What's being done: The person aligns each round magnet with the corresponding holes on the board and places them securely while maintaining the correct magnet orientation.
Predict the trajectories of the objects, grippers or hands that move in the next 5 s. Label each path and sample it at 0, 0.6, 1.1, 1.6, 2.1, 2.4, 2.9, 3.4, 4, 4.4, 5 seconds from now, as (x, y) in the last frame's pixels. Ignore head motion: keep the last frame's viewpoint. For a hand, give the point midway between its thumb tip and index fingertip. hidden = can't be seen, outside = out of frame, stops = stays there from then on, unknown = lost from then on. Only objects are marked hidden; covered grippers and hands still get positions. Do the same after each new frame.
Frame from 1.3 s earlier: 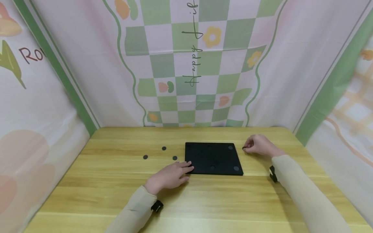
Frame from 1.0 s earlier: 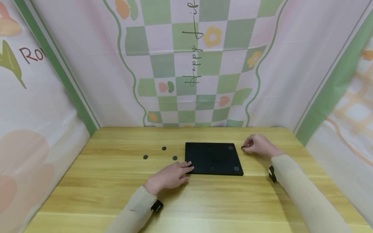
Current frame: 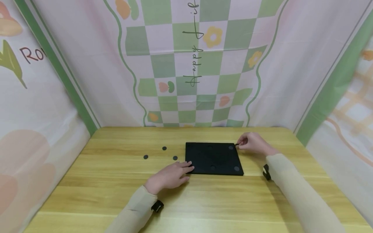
round dark magnet: (237, 144) (232, 144) (229, 143) (225, 143) (222, 143) (221, 144) (218, 144) (216, 144) (214, 144) stops
right hand: (246, 146) (240, 145) (236, 144) (232, 145) (229, 144) (228, 144) (225, 145) (224, 144) (222, 145) (220, 145) (219, 146)

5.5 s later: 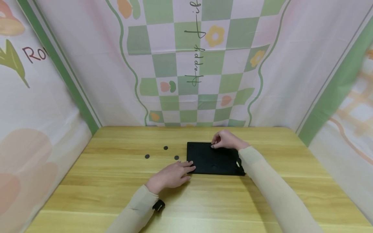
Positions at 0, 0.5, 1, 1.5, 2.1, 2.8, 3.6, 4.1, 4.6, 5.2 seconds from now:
right hand: (219, 146) (219, 146) (219, 146) (219, 146) (221, 142) (225, 144) (230, 147) (232, 150) (234, 154) (234, 158)

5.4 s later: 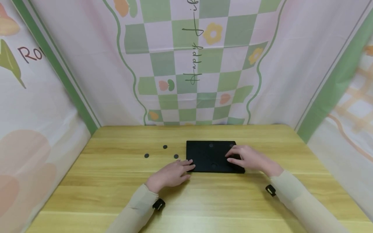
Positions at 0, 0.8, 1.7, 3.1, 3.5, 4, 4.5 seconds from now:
right hand: (234, 159) (239, 166) stops

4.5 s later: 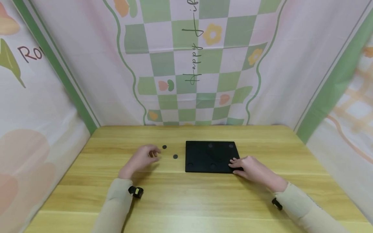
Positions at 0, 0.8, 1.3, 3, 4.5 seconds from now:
left hand: (168, 156) (158, 156) (156, 156) (155, 155) (160, 155)

